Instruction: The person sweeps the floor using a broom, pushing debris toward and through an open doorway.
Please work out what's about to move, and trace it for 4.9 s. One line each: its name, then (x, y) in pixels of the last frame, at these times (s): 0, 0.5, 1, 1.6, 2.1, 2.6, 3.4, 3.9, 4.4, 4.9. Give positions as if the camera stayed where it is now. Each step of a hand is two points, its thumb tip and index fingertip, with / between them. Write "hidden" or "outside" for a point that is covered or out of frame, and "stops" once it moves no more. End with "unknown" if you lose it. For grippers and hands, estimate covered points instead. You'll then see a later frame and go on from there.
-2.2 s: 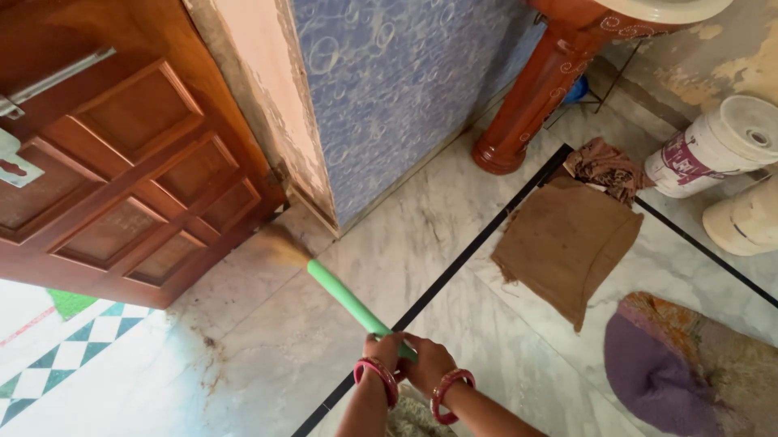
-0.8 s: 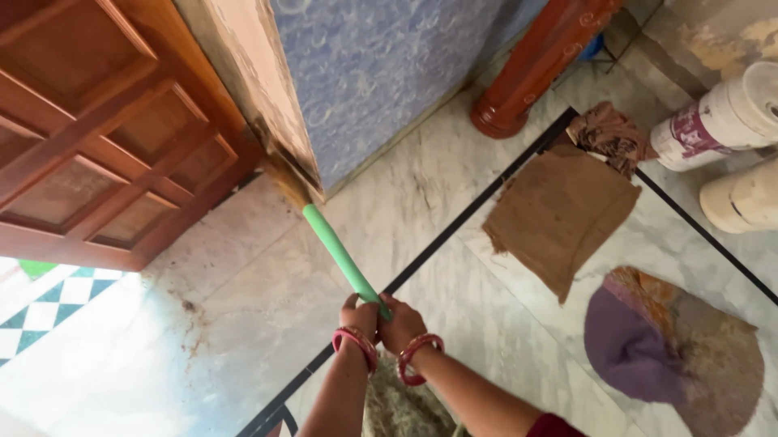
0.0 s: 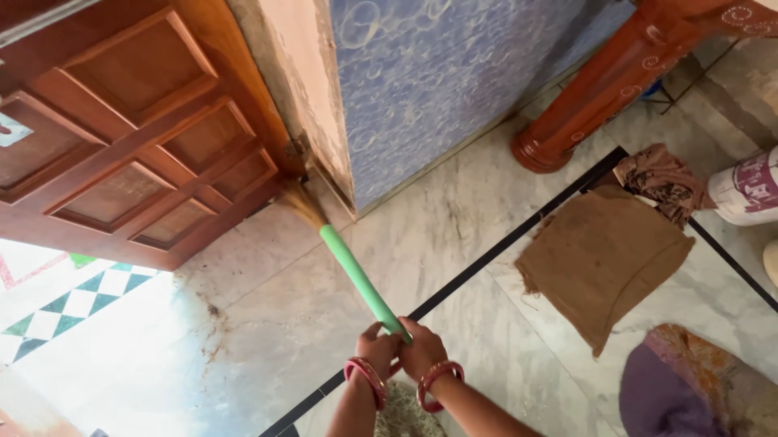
grass broom with green handle: (343, 255) (305, 319) (327, 283) (298, 342) (315, 316) (228, 389) (249, 420) (233, 431) (438, 337) (503, 322)
left hand: (399, 333)/(382, 323) (367, 373)/(353, 364) (366, 350)/(356, 344) (353, 397)/(351, 394) (342, 386)/(334, 377) (294, 432)/(299, 424) outside outside (487, 403)/(483, 408) (534, 386)/(528, 386)
right hand: (400, 336)/(391, 325) (366, 389)/(370, 370) (369, 358)/(366, 357) (340, 428)/(342, 416) (342, 389)/(337, 396) outside/(297, 422) outside outside outside (535, 418)/(536, 427)

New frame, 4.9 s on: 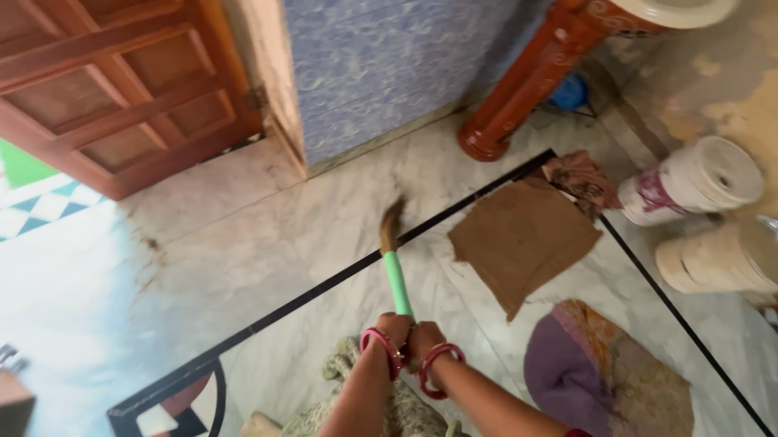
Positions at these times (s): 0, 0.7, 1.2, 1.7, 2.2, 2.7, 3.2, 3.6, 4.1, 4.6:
grass broom with green handle: (393, 267) (218, 272) (192, 266) (221, 225) (162, 223) (154, 201) (137, 274) (193, 320) (228, 222) (156, 161)
left hand: (411, 321)/(410, 324) (295, 320)/(297, 316) (251, 320)/(258, 320) (264, 283)/(262, 276) (219, 249)/(231, 254) (250, 209)/(249, 209) (241, 233)/(245, 234) (263, 251)/(265, 250) (268, 161)/(279, 156) (227, 129)/(229, 128)
right hand: (405, 341)/(405, 349) (291, 331)/(293, 319) (238, 316)/(235, 325) (239, 277)/(246, 282) (214, 249)/(218, 258) (248, 204)/(241, 195) (252, 243)/(247, 234) (283, 254)/(264, 249) (284, 158)/(272, 151) (233, 125)/(224, 120)

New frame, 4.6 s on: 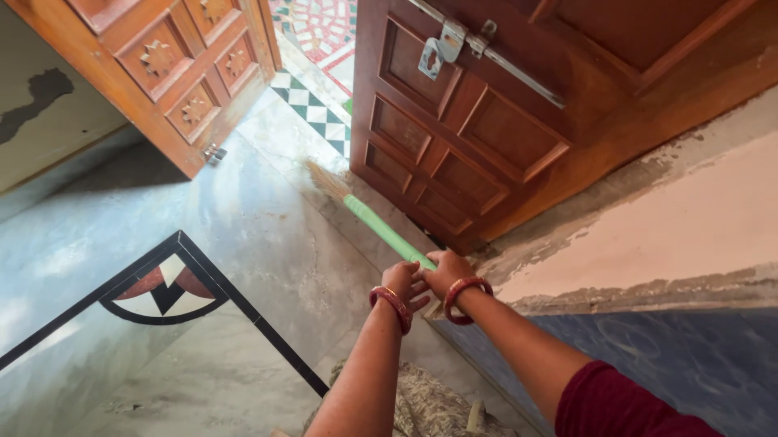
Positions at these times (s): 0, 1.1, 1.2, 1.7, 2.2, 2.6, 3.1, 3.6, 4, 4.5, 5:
grass broom with green handle: (370, 218) (313, 268) (331, 250) (345, 202) (344, 206) (342, 208) (306, 221) (160, 324) (190, 293) (293, 177) (232, 142)
left hand: (418, 264)/(421, 263) (386, 282)/(387, 285) (399, 270)/(403, 276) (392, 265)/(391, 263) (370, 272)/(367, 263) (356, 286)/(347, 270) (338, 299)/(325, 280) (252, 337)/(254, 341) (268, 297)/(273, 303) (333, 239)/(333, 238) (288, 199)/(292, 204)
right hand: (421, 272)/(425, 259) (385, 287)/(385, 288) (399, 279)/(398, 282) (391, 276)/(394, 273) (367, 282)/(371, 278) (351, 298)/(352, 292) (329, 321)/(332, 306) (245, 361)/(249, 343) (264, 313)/(269, 310) (326, 236)/(327, 245) (277, 205)/(277, 214)

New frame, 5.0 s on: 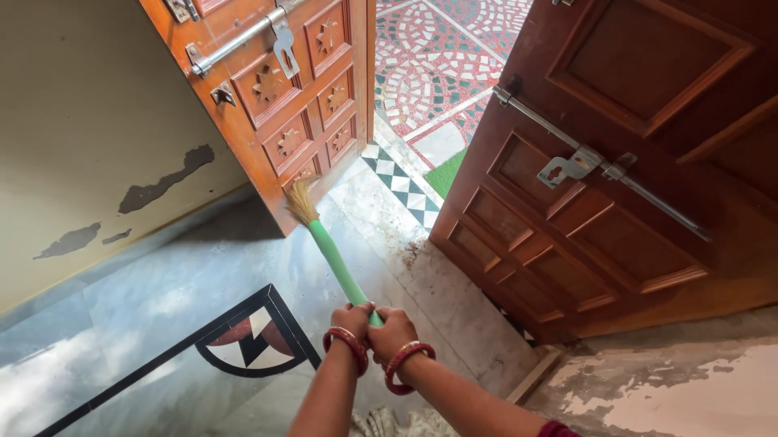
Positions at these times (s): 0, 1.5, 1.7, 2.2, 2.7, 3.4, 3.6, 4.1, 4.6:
grass broom with green handle: (328, 249) (297, 272) (313, 265) (385, 208) (357, 187) (388, 140) (367, 145) stops
left hand: (369, 301)/(370, 304) (348, 298)/(354, 307) (359, 290)/(364, 295) (402, 269)/(402, 276) (386, 226)/(386, 237) (378, 192)/(372, 184) (374, 193)/(371, 193) (380, 189)/(378, 188) (401, 177)/(401, 185)
right hand: (366, 321)/(363, 327) (350, 315)/(357, 308) (360, 297)/(363, 295) (395, 257)/(404, 255) (386, 217)/(391, 216) (368, 178)/(375, 186) (370, 177)/(370, 186) (377, 177)/(376, 185) (397, 174)/(406, 173)

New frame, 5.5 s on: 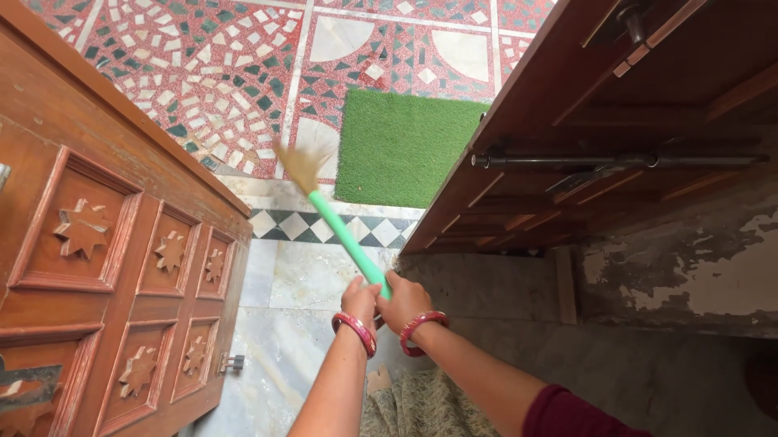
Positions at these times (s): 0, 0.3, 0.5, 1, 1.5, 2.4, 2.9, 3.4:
grass broom with green handle: (336, 225) (339, 264) (351, 247) (355, 260) (405, 324) outside (426, 407) outside
left hand: (377, 287)/(363, 275) (387, 301)/(385, 299) (390, 299)/(384, 295) (396, 305)/(396, 312) (453, 345)/(447, 352) outside outside outside
right hand: (378, 295)/(387, 280) (383, 314)/(392, 308) (385, 323)/(392, 312) (404, 358)/(420, 337) (468, 423)/(479, 401) outside outside outside

